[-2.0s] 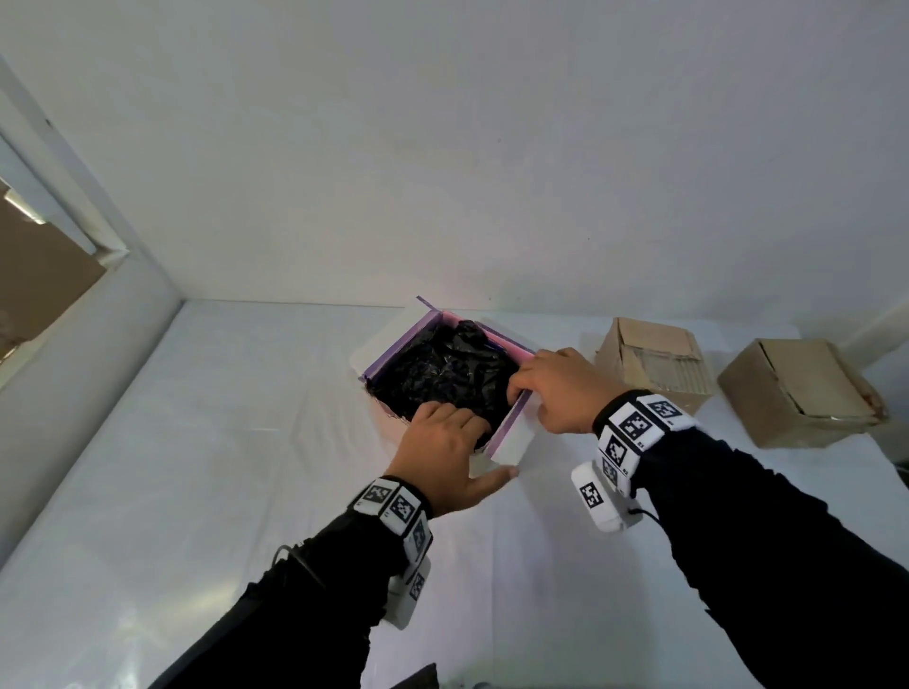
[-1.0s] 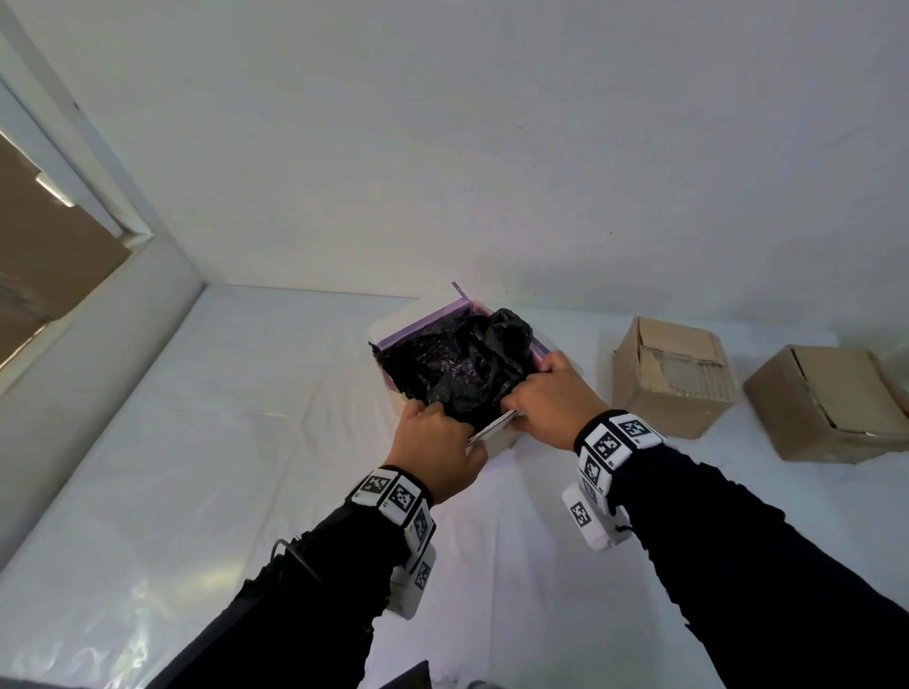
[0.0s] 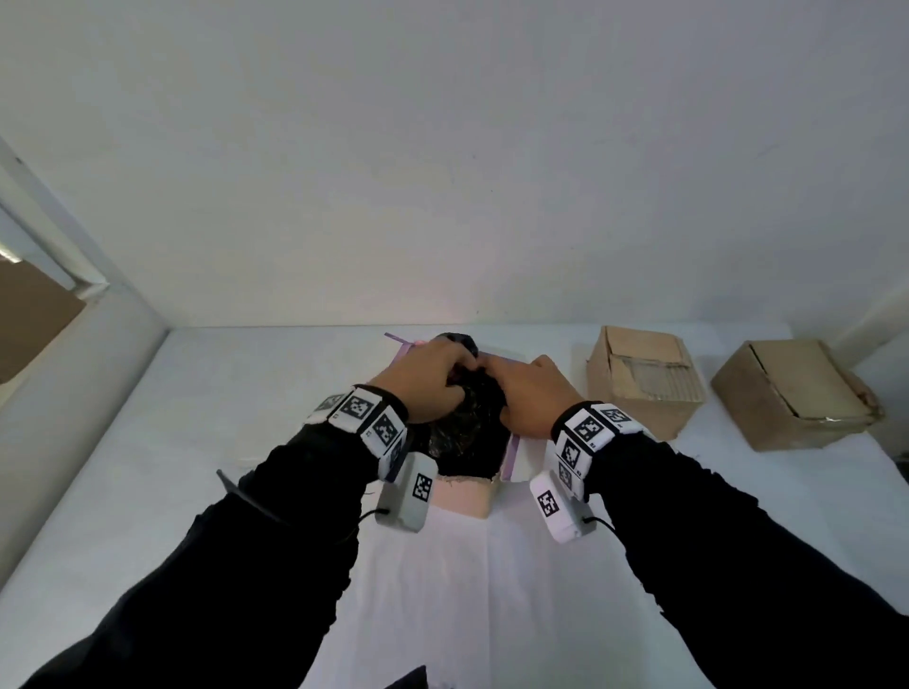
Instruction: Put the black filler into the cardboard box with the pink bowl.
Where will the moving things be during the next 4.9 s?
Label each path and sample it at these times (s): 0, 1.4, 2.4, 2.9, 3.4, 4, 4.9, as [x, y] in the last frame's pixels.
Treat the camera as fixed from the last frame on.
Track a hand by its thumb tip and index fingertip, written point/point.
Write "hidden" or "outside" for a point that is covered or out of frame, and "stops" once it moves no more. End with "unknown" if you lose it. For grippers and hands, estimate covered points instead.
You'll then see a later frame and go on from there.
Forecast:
cardboard box with pink-purple lining: [466, 433] [482, 421] [483, 420] [466, 430] [466, 424] stops
crumpled black filler: [466, 415] [482, 403] [478, 400] [451, 425] [456, 423] stops
left hand: [454, 389]/[472, 368] [445, 463]/[439, 445] [421, 425]/[423, 400] [414, 432]/[427, 389] [425, 439]/[423, 397] [460, 393]/[448, 383] [426, 407]/[431, 390]
right hand: [502, 402]/[477, 362] [459, 481]/[464, 460] [443, 476]/[445, 417] [460, 388]/[439, 373] [461, 403]/[452, 382] [490, 380]/[492, 384] [483, 381]/[479, 373]

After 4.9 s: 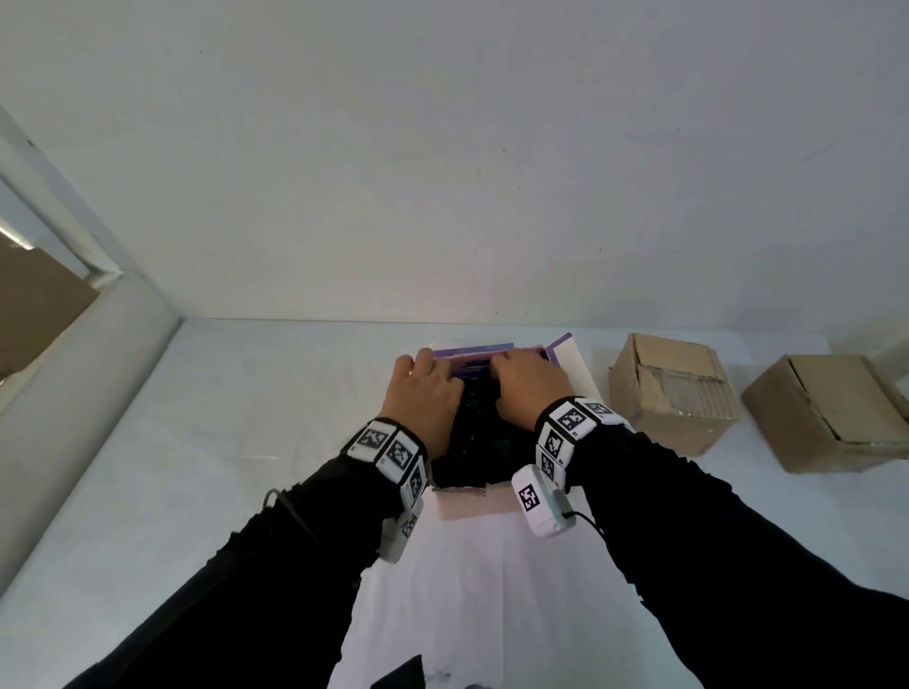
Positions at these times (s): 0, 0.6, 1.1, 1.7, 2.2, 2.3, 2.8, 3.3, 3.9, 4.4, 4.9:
crumpled black filler: [480, 430] [481, 437] [489, 438] [454, 435] [450, 439] [449, 439] [479, 425] [480, 430] [493, 456] stops
left hand: [443, 414]/[448, 396] [473, 497]/[453, 480] [408, 465]/[412, 471] [439, 470]/[428, 467] [437, 474]/[430, 469] [439, 474]/[430, 469] [431, 485]/[470, 452] [424, 499]/[453, 484] [410, 395]/[405, 360] [425, 416]/[432, 398] [428, 418]/[420, 392]
right hand: [503, 389]/[498, 379] [494, 499]/[501, 458] [500, 478]/[498, 475] [463, 403]/[432, 398] [459, 415]/[447, 405] [460, 417]/[450, 398] [548, 409]/[536, 398] [498, 471]/[538, 467] [596, 390]/[587, 383] [540, 372]/[549, 363] [543, 342]/[535, 342]

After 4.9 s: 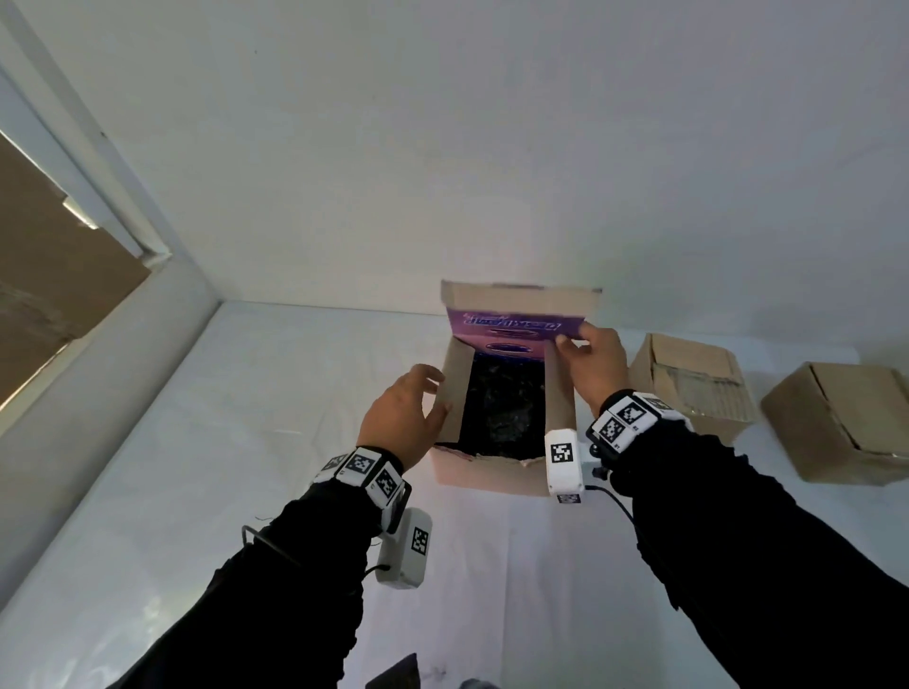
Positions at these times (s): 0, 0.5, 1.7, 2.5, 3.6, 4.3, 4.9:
cardboard box with pink-purple lining: [504, 409] [503, 422] [499, 430] [511, 425] [515, 425] [515, 425] [505, 424]
left hand: [445, 401]/[439, 376] [444, 425]/[460, 373] [468, 375]/[465, 354] [463, 362]/[457, 379] [492, 442]/[490, 435] [503, 472]/[517, 457] [483, 477]/[485, 458]
right hand: [560, 335]/[552, 335] [538, 438]/[559, 438] [506, 471]/[522, 473] [549, 485]/[548, 483] [545, 441]/[546, 442] [586, 396]/[601, 364] [585, 440]/[575, 428]

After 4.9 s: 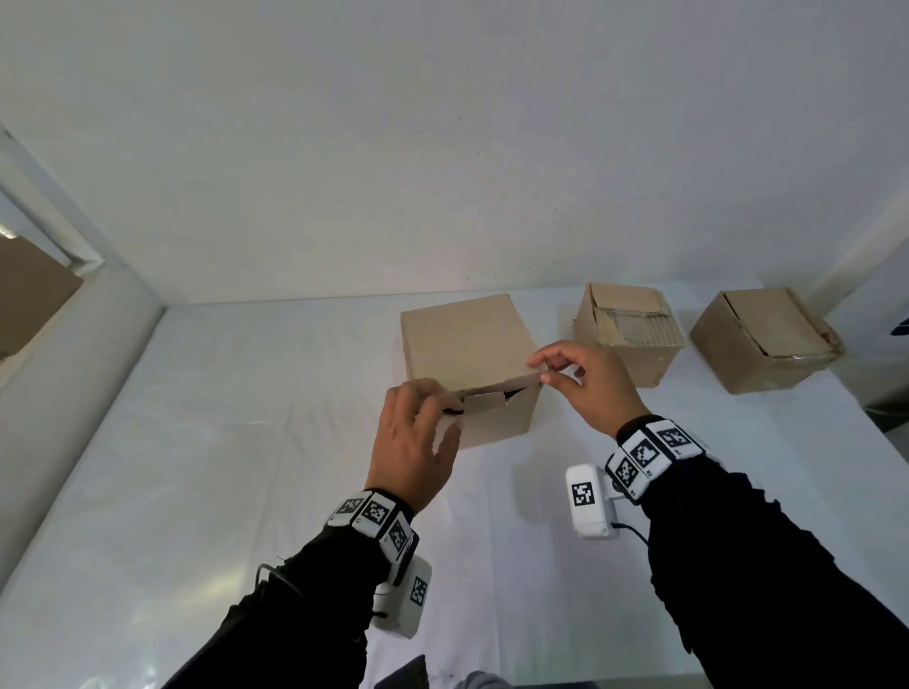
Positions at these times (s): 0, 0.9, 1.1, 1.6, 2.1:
left hand: [455, 422]/[455, 403] [432, 410]/[445, 395] [432, 409]/[441, 391] [457, 418]/[441, 392] [450, 398]/[437, 379]
right hand: [542, 377]/[531, 366] [493, 406]/[500, 385] [497, 412]/[500, 403] [495, 406]/[497, 398] [489, 395]/[502, 371]

